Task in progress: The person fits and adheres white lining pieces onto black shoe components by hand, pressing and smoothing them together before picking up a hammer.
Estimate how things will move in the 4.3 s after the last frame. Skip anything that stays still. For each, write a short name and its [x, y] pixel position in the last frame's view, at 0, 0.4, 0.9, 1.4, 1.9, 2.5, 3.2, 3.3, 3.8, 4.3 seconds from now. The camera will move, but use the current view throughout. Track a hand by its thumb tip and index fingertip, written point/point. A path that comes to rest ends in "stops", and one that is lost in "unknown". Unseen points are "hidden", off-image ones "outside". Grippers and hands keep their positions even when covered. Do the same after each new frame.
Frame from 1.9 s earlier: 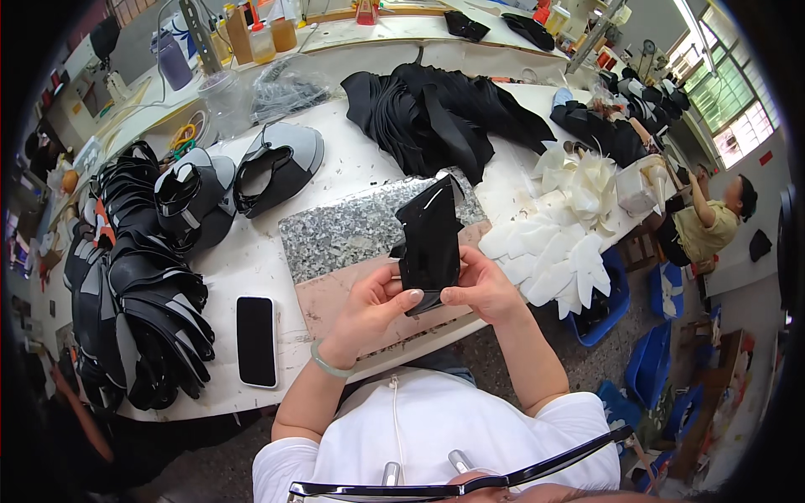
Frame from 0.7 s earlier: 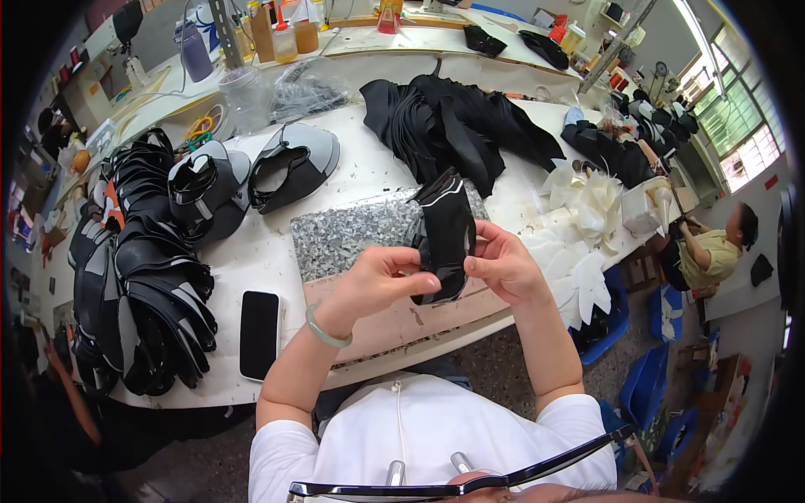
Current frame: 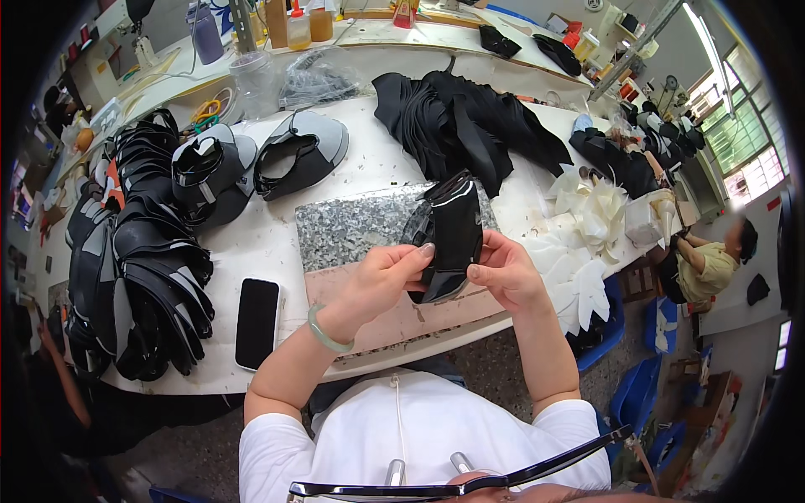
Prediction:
black shoe upper with black lining: [448, 236] [441, 240] [437, 258] [422, 211] [386, 181] [380, 192] [415, 221] [417, 230] [421, 237] [421, 255]
left hand: [426, 246]/[440, 264] [435, 287]/[439, 287] [422, 316]/[427, 311] [415, 202]/[413, 209] [365, 171]/[368, 174] [339, 165]/[341, 174] [408, 282]/[410, 280] [409, 295]/[409, 294] [411, 286]/[416, 286] [411, 320]/[411, 321]
right hand: [471, 272]/[462, 239] [462, 282]/[456, 252] [442, 320]/[439, 287] [447, 218]/[444, 187] [457, 200]/[458, 189] [426, 229]/[427, 218] [429, 274]/[423, 260] [428, 293]/[420, 275] [430, 292]/[423, 285] [428, 317]/[424, 302]

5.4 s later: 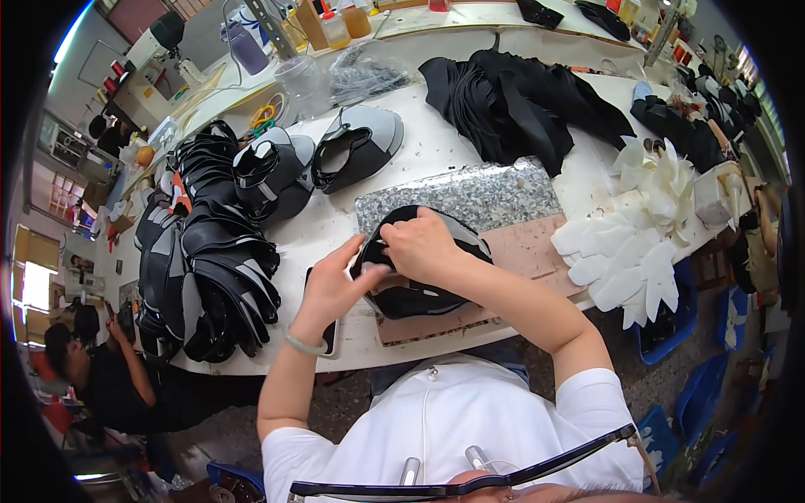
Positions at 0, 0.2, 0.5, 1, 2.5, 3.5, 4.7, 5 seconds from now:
black shoe upper with black lining: [421, 277] [420, 276] [421, 268] [418, 271] [461, 288] [460, 296] [479, 321] [481, 325]
left hand: [363, 260]/[356, 239] [366, 250]/[370, 232] [365, 252]/[368, 240] [375, 256]/[376, 241] [432, 304]/[441, 257] [436, 317]/[436, 249] [457, 354]/[462, 361] [462, 360]/[468, 364]
right hand: [388, 253]/[394, 245] [387, 247]/[399, 239] [392, 240]/[405, 233] [397, 251]/[408, 239] [465, 270]/[467, 266] [456, 298]/[465, 273] [458, 337]/[462, 317] [455, 326]/[457, 307]

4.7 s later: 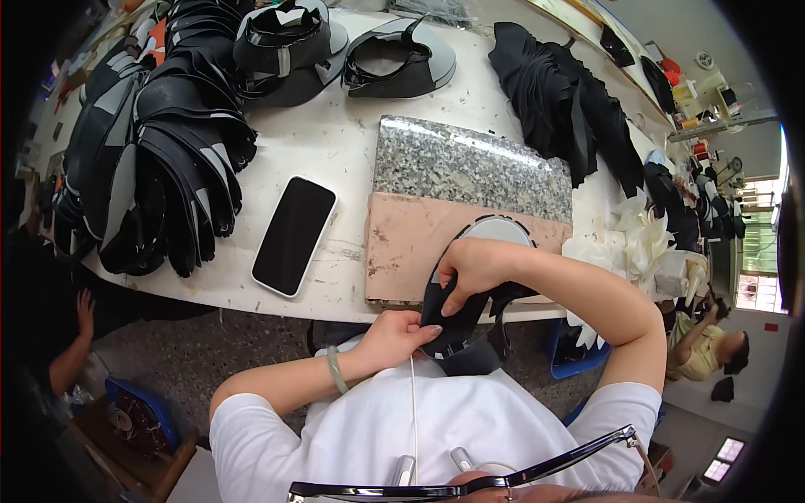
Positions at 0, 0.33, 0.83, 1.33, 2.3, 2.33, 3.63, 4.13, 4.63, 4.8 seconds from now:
black shoe upper with black lining: [473, 302] [469, 305] [465, 306] [479, 304] [482, 290] [483, 291] [476, 262] [477, 249] [501, 220] [488, 215]
left hand: [439, 330]/[438, 337] [437, 335]/[439, 340] [435, 331]/[443, 328] [433, 310]/[443, 299] [461, 287]/[469, 244] [461, 287]/[469, 243] [450, 220]/[433, 210] [431, 256]/[453, 238] [453, 245]/[452, 211] [412, 234]/[402, 204]
right hand: [451, 314]/[455, 292] [446, 300]/[449, 278] [440, 300]/[445, 272] [460, 283]/[466, 261] [488, 269]/[504, 265] [489, 271]/[505, 270] [486, 246]/[487, 224] [467, 220]/[470, 204] [454, 205]/[460, 202] [438, 245]/[444, 236]

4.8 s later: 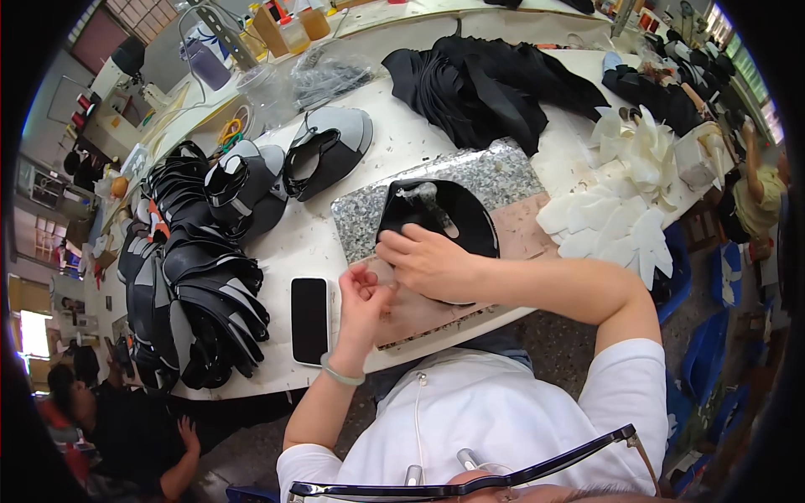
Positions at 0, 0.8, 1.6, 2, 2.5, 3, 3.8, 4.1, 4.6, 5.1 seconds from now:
black shoe upper with black lining: [443, 233] [404, 262] [391, 265] [378, 263] [390, 245] [404, 184] [479, 203] [461, 194] [474, 209] [471, 175]
left hand: [389, 281]/[376, 260] [339, 261]/[331, 227] [324, 269]/[322, 247] [320, 269]/[317, 257] [320, 262]/[317, 263] [336, 253]/[351, 253] [480, 257]/[473, 246] [458, 197]/[451, 200] [446, 201]/[436, 196] [460, 266]/[448, 247]
right hand: [412, 279]/[414, 270] [410, 296]/[403, 275] [390, 307]/[378, 278] [383, 326]/[359, 282] [347, 314]/[342, 264] [384, 273]/[373, 260] [504, 241]/[494, 223] [489, 197]/[479, 182] [492, 172]/[485, 156] [499, 248]/[482, 208]

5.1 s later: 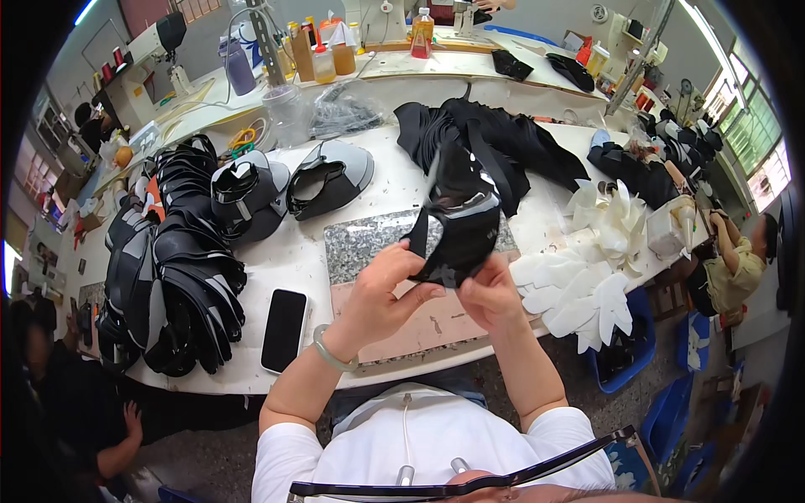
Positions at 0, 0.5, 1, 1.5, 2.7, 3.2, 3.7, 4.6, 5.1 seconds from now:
black shoe upper with black lining: [457, 220] [434, 276] [436, 291] [420, 322] [429, 321] [413, 311] [418, 292] [418, 304] [415, 305]
left hand: [436, 295]/[428, 277] [423, 339]/[418, 331] [417, 358]/[414, 349] [401, 369]/[387, 373] [417, 367]/[408, 365] [389, 296]/[401, 284] [382, 324]/[403, 315] [413, 319]/[420, 244] [410, 334]/[416, 286]
right hand: [472, 283]/[461, 249] [450, 314]/[441, 303] [439, 336]/[434, 325] [432, 330]/[422, 324] [435, 344]/[432, 331] [447, 311]/[434, 296] [456, 321]/[435, 316] [422, 302]/[427, 290] [419, 287]/[430, 274]

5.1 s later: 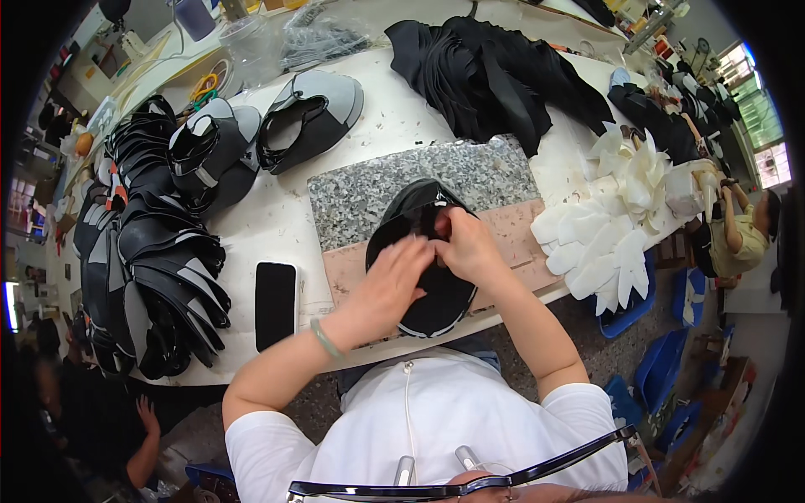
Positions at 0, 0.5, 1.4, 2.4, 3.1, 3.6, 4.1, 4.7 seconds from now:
black shoe upper with black lining: [424, 259] [420, 253] [447, 236] outside [573, 3] stops
black and gray shoe upper: [309, 119] [309, 119] hidden hidden [313, 108] [286, 97] [299, 66] [434, 205]
white lining piece: hidden hidden hidden hidden hidden hidden [622, 252] [635, 277]
left hand: [421, 300]/[429, 248] [389, 317]/[389, 270] [427, 283]/[433, 267] [426, 294]/[424, 274] [316, 149]/[307, 121] [259, 89]/[252, 83] [248, 59]/[243, 52] [418, 216]/[439, 174]
right hand: [429, 243]/[443, 227] [431, 317]/[427, 286] [527, 209]/[491, 210] outside [512, 275]/[503, 260] [545, 309]/[542, 295] [610, 278]/[629, 262] [640, 263]/[634, 260]

